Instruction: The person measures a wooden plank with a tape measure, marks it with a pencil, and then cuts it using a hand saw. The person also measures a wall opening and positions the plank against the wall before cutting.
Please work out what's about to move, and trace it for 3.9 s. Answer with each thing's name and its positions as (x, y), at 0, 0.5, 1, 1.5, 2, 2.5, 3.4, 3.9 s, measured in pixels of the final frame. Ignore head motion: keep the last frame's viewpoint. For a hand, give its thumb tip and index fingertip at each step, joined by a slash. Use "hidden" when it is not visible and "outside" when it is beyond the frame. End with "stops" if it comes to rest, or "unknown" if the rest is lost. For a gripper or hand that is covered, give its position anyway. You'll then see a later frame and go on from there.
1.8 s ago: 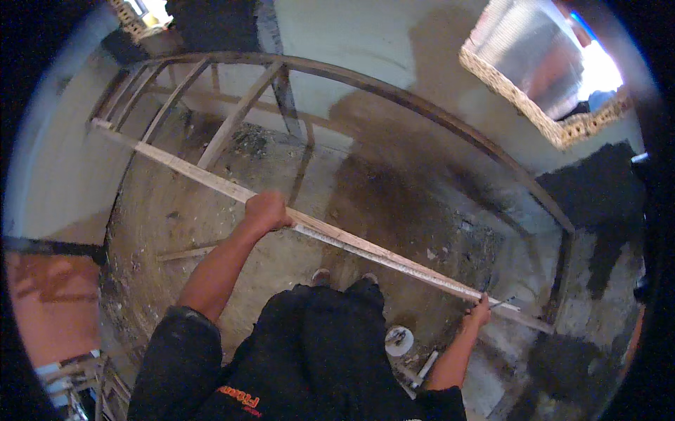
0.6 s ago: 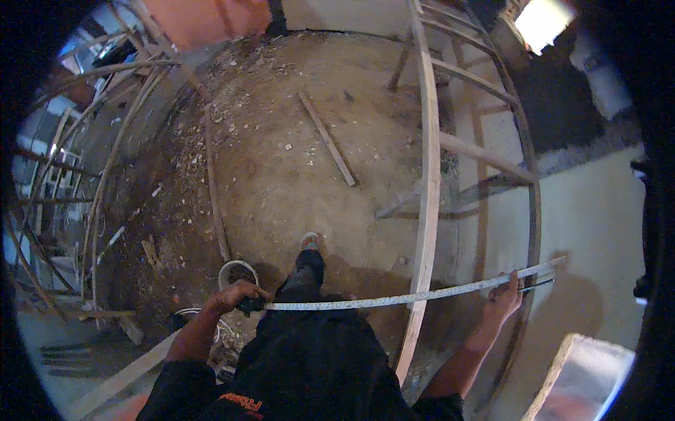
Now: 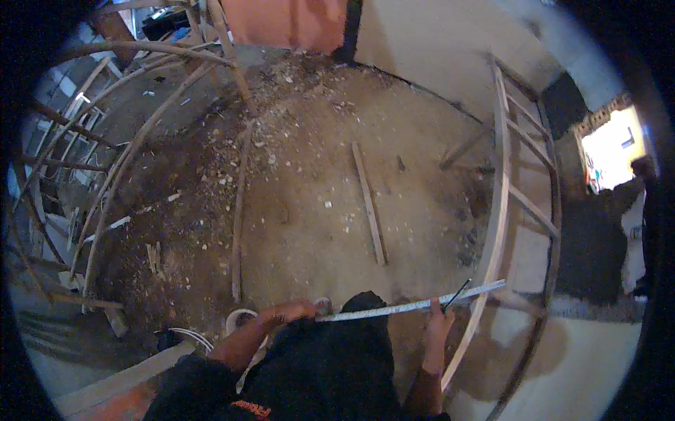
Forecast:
tape measure with black case: (306, 319) (281, 219) (275, 149) (268, 77) (251, 36) (225, 28) (173, 34) (133, 55)
dark pencil: (457, 295) (406, 124) (353, 79) (384, 102) (310, 47) (257, 19) (164, 41) (135, 53)
left hand: (313, 320)/(320, 321) (291, 228)/(291, 233) (280, 136)/(280, 145) (271, 70)/(272, 77) (246, 35)/(251, 36) (220, 29)/(224, 28) (165, 38)/(169, 38) (130, 57)/(133, 56)
right hand: (433, 299)/(434, 306) (390, 132)/(393, 139) (349, 83)/(353, 89) (374, 106)/(378, 108) (324, 36)/(325, 37) (255, 18)/(258, 21) (166, 39)/(170, 40) (134, 53)/(137, 54)

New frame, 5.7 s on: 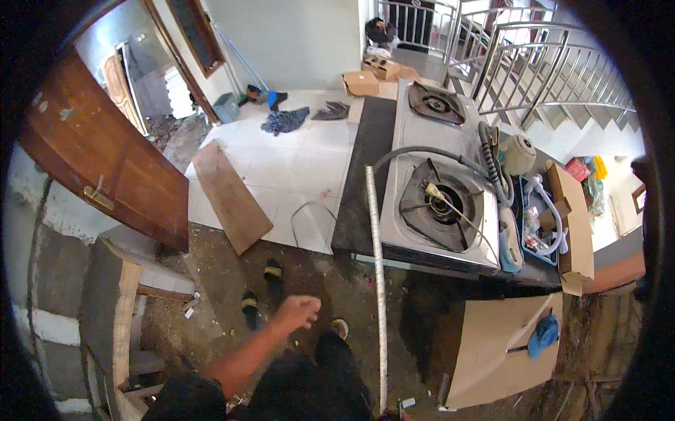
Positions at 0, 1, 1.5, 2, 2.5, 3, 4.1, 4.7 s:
tape measure with black case: (386, 416) (339, 326) (346, 307) (345, 311) (347, 328) (348, 329) (343, 338) (318, 389)
left hand: (318, 303)/(318, 303) (389, 150)/(391, 158) (399, 116)/(402, 117) (395, 129)/(400, 125) (396, 119)/(403, 118) (400, 97)/(403, 97) (394, 94)/(396, 98) (390, 125)/(394, 129)
right hand: outside/(386, 406) (341, 331)/(359, 314) (338, 323)/(377, 313) (335, 325)/(367, 318) (337, 315)/(366, 315) (339, 310)/(364, 311) (332, 325)/(364, 325) (290, 418)/(325, 417)

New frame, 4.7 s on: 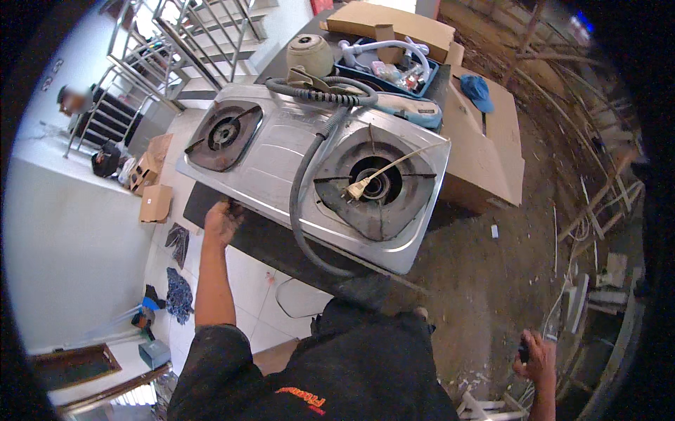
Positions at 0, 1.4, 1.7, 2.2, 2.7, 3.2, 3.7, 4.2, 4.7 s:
tape measure with black case: (524, 352) (607, 302) (595, 275) (578, 153) (540, 78) (503, 50) (481, 19) (474, 6) (495, 10)
dark pencil: hidden hidden hidden (574, 140) (535, 69) (493, 32) (505, 19) stops
left hand: (226, 201)/(232, 198) (522, 222)/(506, 213) (564, 155)/(553, 149) (570, 135)/(566, 138) (534, 72)/(534, 75) (500, 46)/(501, 51) (481, 16)/(481, 21) (474, 5)/(475, 8) (497, 9)/(498, 13)
right hand: (520, 359)/(526, 333) (596, 316)/(601, 301) (594, 279)/(592, 269) (576, 147)/(575, 151) (539, 69)/(535, 75) (494, 32)/(492, 38) (500, 18)/(501, 22) (500, 13)/(500, 16) (505, 15)/(505, 18)

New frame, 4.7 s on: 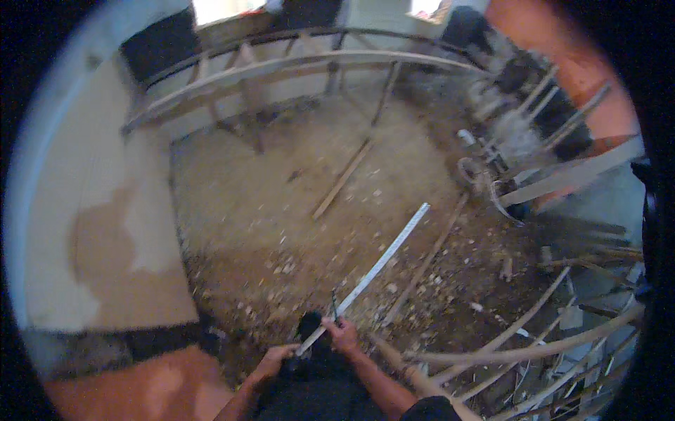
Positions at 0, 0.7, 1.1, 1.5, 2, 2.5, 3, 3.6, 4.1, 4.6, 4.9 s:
tape measure with black case: (292, 360) (369, 198) (408, 143) (429, 104) (434, 78) (433, 66) (440, 65) (436, 64) (440, 65) stops
dark pencil: (335, 305) (404, 181) (440, 141) (495, 120) (495, 86) (498, 78) (482, 75) (462, 72) (464, 72) (458, 71) (450, 70)
left hand: (293, 356)/(303, 348) (376, 188)/(382, 195) (413, 142)/(411, 150) (435, 108)/(428, 114) (441, 76)/(437, 84) (437, 65)/(437, 71) (444, 63)/(442, 68) (438, 64)/(435, 68) stops
right hand: (323, 318)/(327, 321) (395, 185)/(394, 199) (433, 140)/(431, 147) (488, 116)/(486, 120) (490, 83)/(489, 89) (493, 76)/(492, 80) (476, 72)/(476, 77) (459, 69)/(458, 71) (461, 71)/(460, 75) (458, 72)/(458, 76) (453, 73)/(454, 76)

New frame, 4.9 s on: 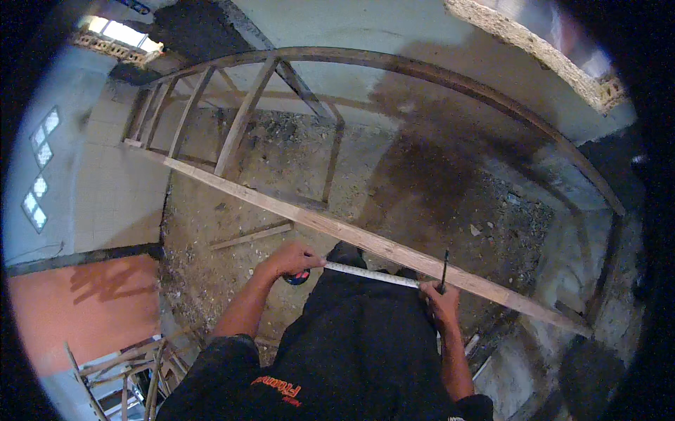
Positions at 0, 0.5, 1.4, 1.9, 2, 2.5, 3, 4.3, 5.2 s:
tape measure with black case: (297, 275) (249, 222) (242, 216) (242, 216) (243, 216) (248, 216) (250, 218) (250, 218) (244, 245)
dark pencil: (444, 270) (381, 241) (360, 242) (359, 242) (361, 243) (373, 240) (361, 219) (348, 229) (345, 233)
left hand: (324, 264)/(308, 267) (272, 212)/(261, 215) (265, 206)/(253, 205) (264, 206)/(252, 207) (265, 206)/(253, 209) (269, 206)/(253, 206) (268, 206)/(253, 206) (267, 205)/(254, 205) (263, 240)/(251, 237)
right hand: (423, 286)/(425, 290) (359, 246)/(360, 255) (345, 241)/(350, 240) (344, 242)/(351, 240) (346, 243)/(352, 241) (356, 239)/(357, 241) (341, 216)/(345, 215) (332, 228)/(336, 221) (329, 229)/(331, 224)

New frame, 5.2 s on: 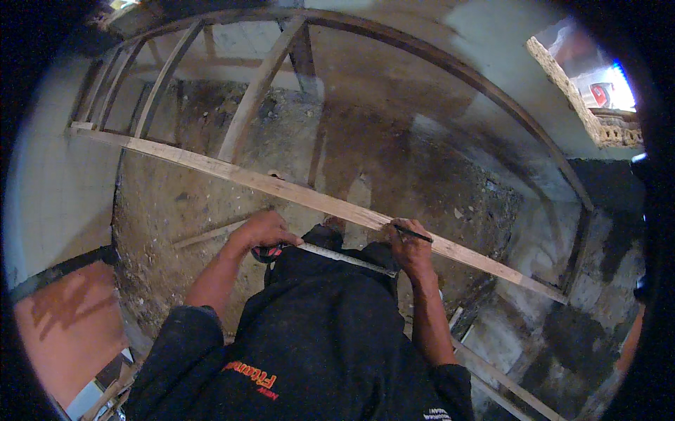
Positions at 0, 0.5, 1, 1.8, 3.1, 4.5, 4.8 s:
tape measure with black case: (268, 252) (271, 255) (276, 254) (280, 255) (449, 292) (495, 284) (496, 289)
dark pencil: (411, 233) (413, 234) (409, 236) (410, 236) (499, 319) (529, 292) (530, 292)
left hand: (297, 244)/(274, 241) (302, 246)/(279, 244) (307, 248)/(284, 248) (311, 248)/(288, 249) (459, 281)/(444, 286) (505, 274)/(492, 272) (505, 275)/(493, 274)
right hand: (391, 229)/(394, 223) (390, 230)/(393, 225) (389, 232)/(391, 227) (391, 227)/(395, 222) (506, 303)/(504, 299) (528, 286)/(527, 287) (529, 287)/(529, 286)

